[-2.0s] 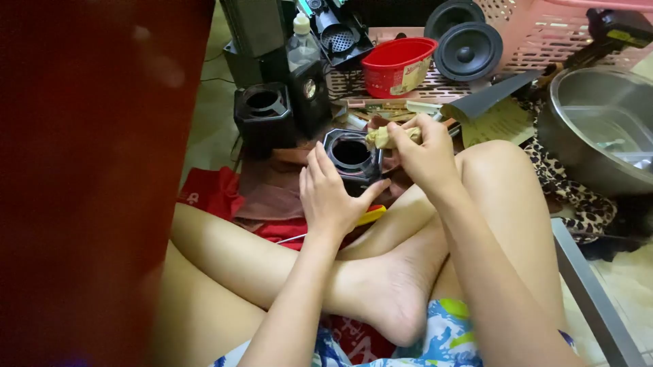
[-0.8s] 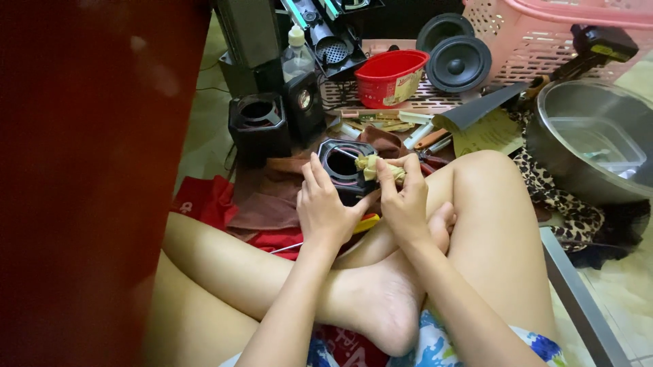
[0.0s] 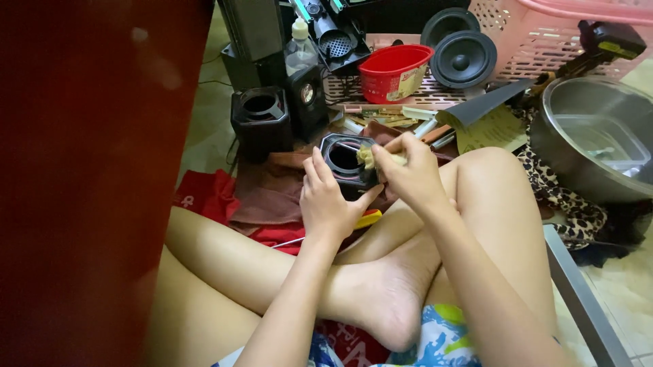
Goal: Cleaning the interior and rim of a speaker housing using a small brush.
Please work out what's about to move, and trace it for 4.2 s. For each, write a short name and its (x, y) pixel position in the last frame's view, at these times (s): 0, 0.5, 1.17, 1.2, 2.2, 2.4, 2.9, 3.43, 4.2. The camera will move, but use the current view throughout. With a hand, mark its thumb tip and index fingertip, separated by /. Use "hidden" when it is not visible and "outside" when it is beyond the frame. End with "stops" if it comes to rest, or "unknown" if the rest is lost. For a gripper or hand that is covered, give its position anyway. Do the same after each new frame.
right hand: (377, 151)/(382, 154) (364, 148)/(377, 157) (359, 148)/(374, 154) (359, 148)/(375, 153) (364, 149)/(376, 159) (359, 149)/(374, 158) (362, 151)/(375, 160) (361, 151)/(376, 159) (371, 148)/(388, 153)

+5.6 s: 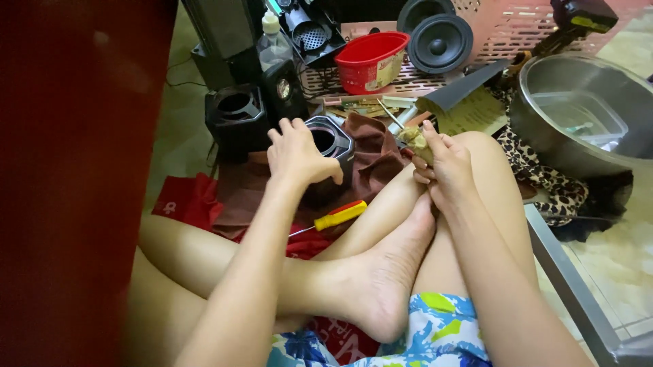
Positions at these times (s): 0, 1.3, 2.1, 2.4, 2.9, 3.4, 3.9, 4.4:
black octagonal speaker housing: (326, 149) (305, 161) stops
small brush with tape-wrapped handle: (412, 137) (335, 154) (335, 153) (333, 154) (331, 154) (329, 156) (327, 156) (331, 152)
left hand: (337, 184)/(300, 133) (323, 171)/(284, 137) stops
right hand: (424, 117)/(431, 145) (320, 153)/(344, 153) (322, 154)/(343, 153) (321, 155)/(342, 154) (319, 152)/(341, 152) (319, 156)/(337, 159) (315, 156)/(335, 160) (320, 154)/(342, 153)

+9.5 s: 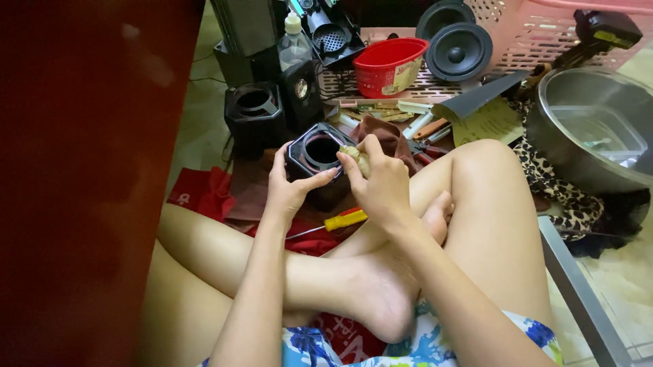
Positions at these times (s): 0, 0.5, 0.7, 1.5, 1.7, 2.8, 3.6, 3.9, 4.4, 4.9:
black octagonal speaker housing: (320, 161) (322, 160) (328, 161) (332, 166) (334, 166) (332, 160) (324, 154) (324, 155) (335, 150) (325, 151)
small brush with tape-wrapped handle: (351, 155) (430, 152) (441, 147) (435, 150) (435, 150) (434, 150) (434, 149) (433, 150) (432, 151) (372, 155)
left hand: (339, 170)/(302, 137) (331, 176)/(288, 138) (330, 194)/(307, 99) (314, 202)/(335, 126) (320, 201)/(333, 128) (343, 177)/(309, 132) (331, 198)/(306, 119) (334, 189)/(313, 130) (355, 178)/(298, 117) (355, 172)/(288, 135)
right hand: (339, 158)/(358, 155) (440, 146)/(442, 156) (452, 138)/(450, 152) (446, 142)/(446, 154) (445, 141)/(445, 154) (444, 141)/(444, 154) (443, 141)/(445, 155) (443, 144)/(444, 156) (440, 144)/(442, 157) (373, 147)/(378, 150)

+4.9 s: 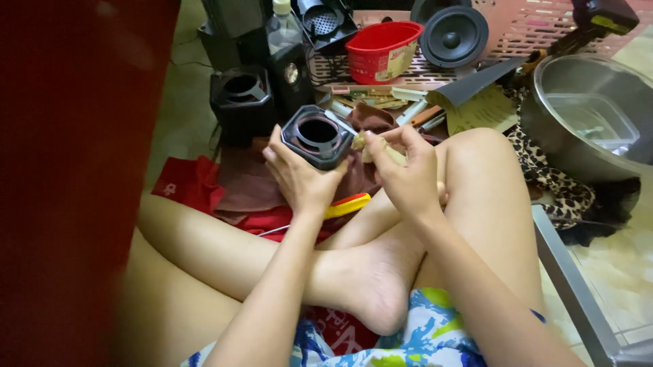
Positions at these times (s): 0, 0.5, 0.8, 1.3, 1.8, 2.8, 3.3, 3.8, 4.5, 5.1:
small brush with tape-wrapped handle: (365, 143) (342, 137) (340, 139) (340, 140) (338, 141) (332, 146) (334, 143) (334, 144) (332, 138) (332, 144)
left hand: (348, 161)/(279, 123) (346, 160)/(279, 132) (340, 158)/(279, 135) (339, 161)/(279, 134) (337, 150)/(279, 135) (331, 159)/(278, 135) (338, 165)/(278, 134) (338, 165)/(278, 133) (334, 156)/(276, 134) (329, 159)/(277, 134)
right hand: (367, 135)/(372, 138) (333, 131)/(346, 134) (332, 134)/(346, 137) (331, 136)/(346, 139) (326, 137)/(344, 140) (327, 157)/(346, 133) (335, 158)/(339, 133) (335, 160)/(338, 136) (330, 151)/(334, 129) (325, 154)/(336, 140)

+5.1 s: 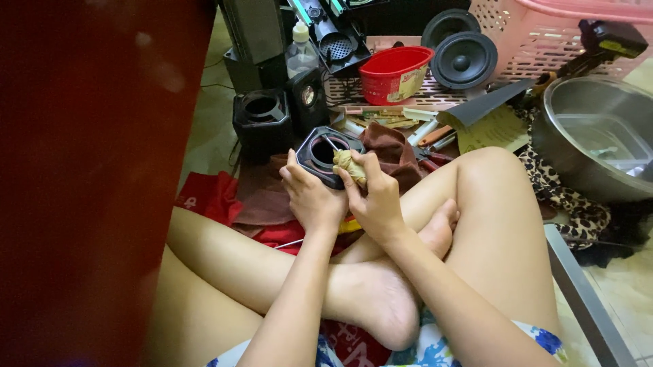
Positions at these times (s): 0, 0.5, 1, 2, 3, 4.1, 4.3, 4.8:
black octagonal speaker housing: (326, 157) (326, 158) (327, 157) (333, 158) (335, 167) (329, 158) (326, 160) (342, 160)
small brush with tape-wrapped handle: (345, 161) (344, 159) (342, 162) (360, 151) (364, 146) (357, 160) (358, 159) (370, 162)
left hand: (341, 175)/(292, 151) (340, 172)/(292, 152) (337, 178)/(291, 151) (359, 181)/(300, 149) (328, 146)/(288, 133) (358, 190)/(299, 138) (357, 186)/(299, 149) (365, 180)/(314, 151)
right hand: (338, 170)/(349, 157) (335, 168)/(346, 155) (335, 174)/(344, 161) (358, 166)/(363, 145) (359, 157)/(360, 134) (348, 174)/(357, 147) (353, 170)/(364, 148) (363, 175)/(374, 154)

